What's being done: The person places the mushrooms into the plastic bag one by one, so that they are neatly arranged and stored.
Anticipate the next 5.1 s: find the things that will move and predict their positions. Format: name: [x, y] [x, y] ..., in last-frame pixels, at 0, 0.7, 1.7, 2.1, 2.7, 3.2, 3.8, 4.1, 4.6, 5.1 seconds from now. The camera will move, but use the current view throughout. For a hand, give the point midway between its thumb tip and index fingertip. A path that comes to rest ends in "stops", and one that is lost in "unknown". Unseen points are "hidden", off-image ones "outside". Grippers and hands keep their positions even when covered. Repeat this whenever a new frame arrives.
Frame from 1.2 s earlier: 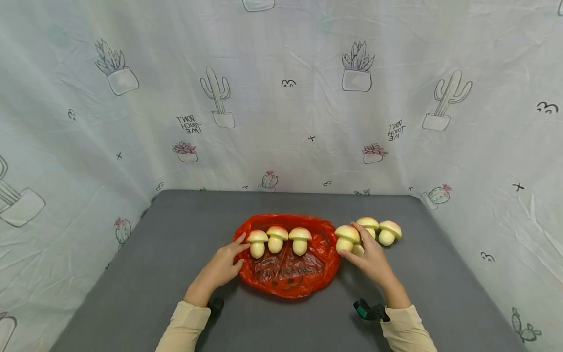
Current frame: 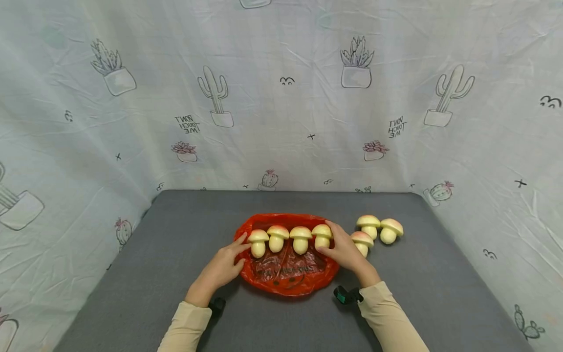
cream toy mushroom with pink-tinted cap: [362, 242] [362, 242] [362, 242] [362, 244] [364, 245] [363, 245] [362, 240] [356, 238] [337, 240] [308, 247]
right hand: [319, 235] [319, 238] [341, 234] [360, 236] [363, 244] [362, 245] [362, 242] [357, 240] [336, 242] [306, 248]

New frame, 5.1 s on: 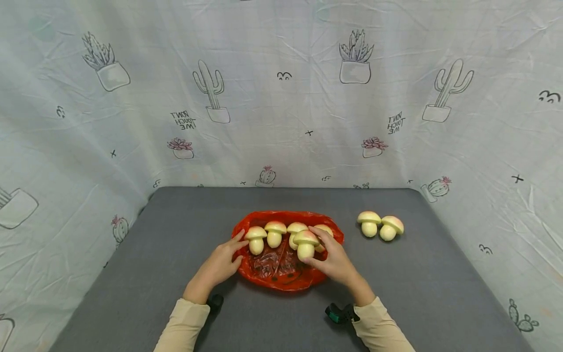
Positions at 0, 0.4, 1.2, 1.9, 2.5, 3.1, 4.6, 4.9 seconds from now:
cream toy mushroom with pink-tinted cap: [305, 244] [282, 248] [269, 260] [264, 263] stops
right hand: [304, 245] [279, 249] [265, 260] [261, 263] [272, 256] [302, 244] [393, 225] [393, 226]

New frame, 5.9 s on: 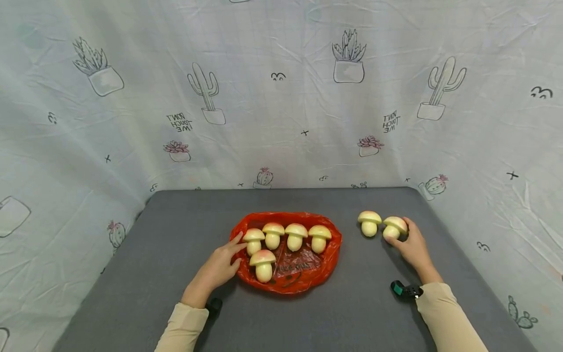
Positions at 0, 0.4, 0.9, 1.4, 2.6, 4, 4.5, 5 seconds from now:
cream toy mushroom with pink-tinted cap: [393, 229] [391, 224] [370, 224] [334, 235] [286, 259] [286, 264] stops
right hand: [397, 228] [394, 223] [371, 225] [333, 235] [282, 259] [288, 254] [328, 228] [378, 214]

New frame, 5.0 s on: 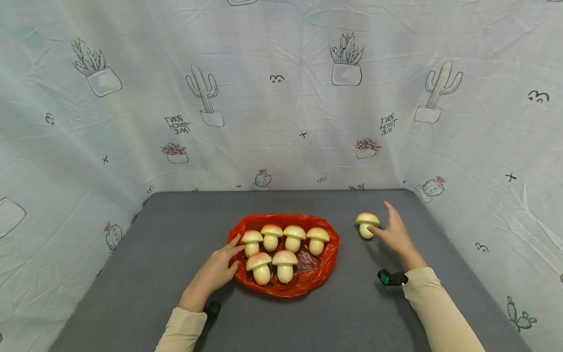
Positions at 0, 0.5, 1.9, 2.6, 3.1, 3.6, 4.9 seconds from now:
cream toy mushroom with pink-tinted cap: [367, 225] [367, 225] [360, 230] [331, 246] [312, 255] [309, 262] [310, 263]
left hand: [237, 256] [238, 256] [237, 256] [238, 256] [238, 256] [238, 256] [223, 240]
right hand: [376, 215] [370, 218] [360, 229] [330, 246] [311, 255] [307, 261] [356, 241]

